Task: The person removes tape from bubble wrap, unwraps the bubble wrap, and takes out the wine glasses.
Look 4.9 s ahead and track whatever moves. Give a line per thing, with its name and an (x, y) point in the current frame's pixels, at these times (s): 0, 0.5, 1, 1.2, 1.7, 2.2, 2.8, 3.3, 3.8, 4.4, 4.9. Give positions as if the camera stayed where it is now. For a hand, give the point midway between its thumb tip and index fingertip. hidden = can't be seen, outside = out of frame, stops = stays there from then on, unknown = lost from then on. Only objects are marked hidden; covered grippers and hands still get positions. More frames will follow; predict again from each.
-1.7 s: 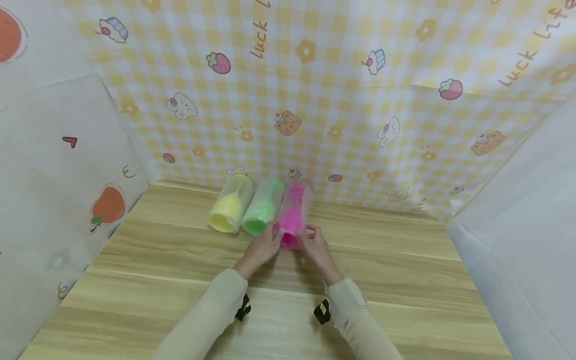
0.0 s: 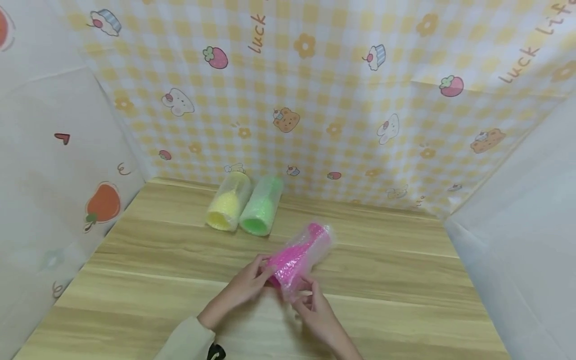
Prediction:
pink plastic wine glass: (298, 257) (299, 263) (295, 272) (293, 274) (294, 274) (289, 278) (285, 285) (286, 287) stops
clear bubble wrap sheet: (301, 260) (303, 266) (296, 273) (294, 275) (295, 275) (290, 284) (283, 294) (286, 295) stops
left hand: (273, 264) (270, 262) (263, 254) (264, 251) (263, 250) (266, 261) (276, 274) (281, 275) (285, 276) (289, 278) (290, 278)
right hand: (292, 289) (294, 285) (300, 275) (298, 278) (298, 277) (296, 275) (290, 289) (306, 274) (289, 286) stops

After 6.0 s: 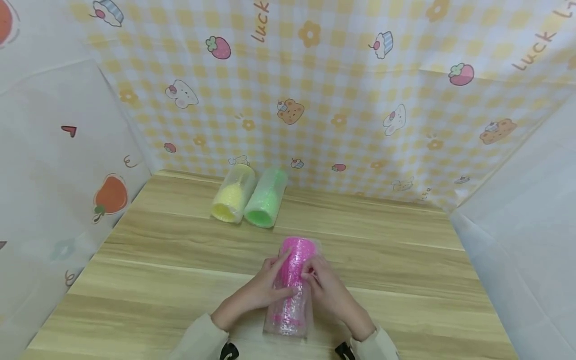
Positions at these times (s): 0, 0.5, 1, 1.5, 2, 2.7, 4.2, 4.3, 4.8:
clear bubble wrap sheet: (292, 287) (291, 286) (288, 286) (291, 287) (297, 289) stops
left hand: (290, 269) (286, 267) (277, 268) (283, 267) (285, 269) (292, 271) (298, 274) (297, 274) (289, 272)
right hand: (300, 279) (307, 278) (317, 277) (320, 284) (330, 284) (320, 283) (326, 254) stops

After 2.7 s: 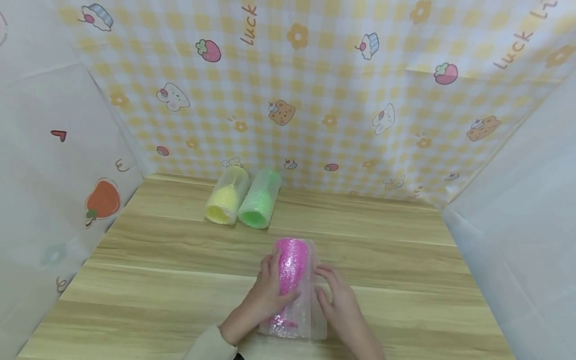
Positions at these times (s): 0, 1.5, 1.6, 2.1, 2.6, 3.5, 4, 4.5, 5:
pink plastic wine glass: (289, 279) (289, 281) (288, 281) (283, 279) (281, 278) (277, 278) (283, 282) (275, 285) (258, 283)
clear bubble wrap sheet: (293, 289) (297, 290) (297, 289) (296, 288) (293, 289) (292, 287) (292, 287) (289, 288) (280, 287)
left hand: (286, 270) (291, 273) (290, 273) (283, 271) (279, 272) (276, 270) (296, 250) (293, 249) (268, 245)
right hand: (313, 281) (319, 253) (321, 255) (321, 256) (305, 260) (301, 265) (299, 266) stops

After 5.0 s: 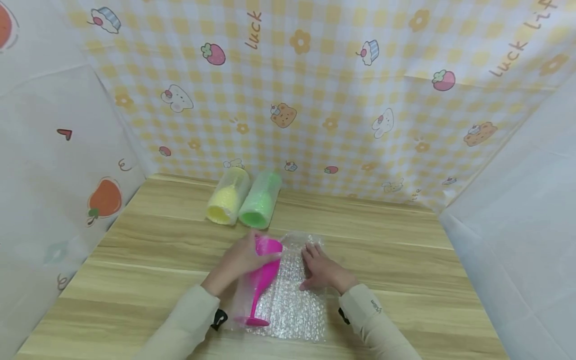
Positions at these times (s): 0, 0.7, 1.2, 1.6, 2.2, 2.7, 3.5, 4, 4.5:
pink plastic wine glass: (264, 276) (255, 273) (242, 274) (262, 280) (262, 280) (262, 280) (278, 287) (280, 287) (275, 283)
clear bubble wrap sheet: (280, 287) (275, 286) (264, 286) (269, 289) stops
left hand: (268, 245) (248, 240) (227, 245) (225, 258) (243, 265) (241, 276) stops
right hand: (298, 270) (299, 270) (301, 270) (306, 275) (308, 275) (309, 278) (293, 331) (287, 330) (287, 325)

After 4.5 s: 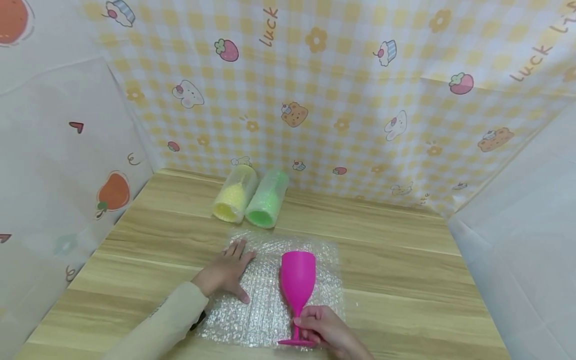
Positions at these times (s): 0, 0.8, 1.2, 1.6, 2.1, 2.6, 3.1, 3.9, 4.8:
pink plastic wine glass: (298, 292) (327, 231) (337, 215) (333, 207) (330, 205) (330, 204) (328, 196) stops
right hand: (293, 327) (310, 254) (318, 227) (320, 221) (318, 222) (310, 243) (307, 237) (306, 237) (292, 299)

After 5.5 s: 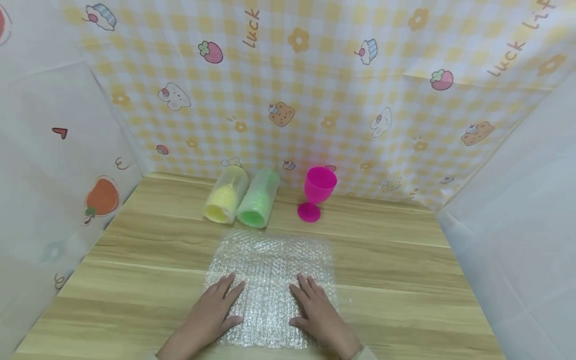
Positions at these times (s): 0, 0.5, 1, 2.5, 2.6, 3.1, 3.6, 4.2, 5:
clear bubble wrap sheet: (272, 289) (280, 291) (308, 294) (391, 278) (392, 277) (396, 269) (395, 268) stops
left hand: (239, 303) (248, 304) (276, 311) (355, 298) (356, 294) (356, 284) (356, 287) (346, 273) (267, 215)
right hand: (287, 306) (298, 309) (330, 311) (382, 306) (380, 304) (374, 287) (372, 284) (367, 272) (295, 231)

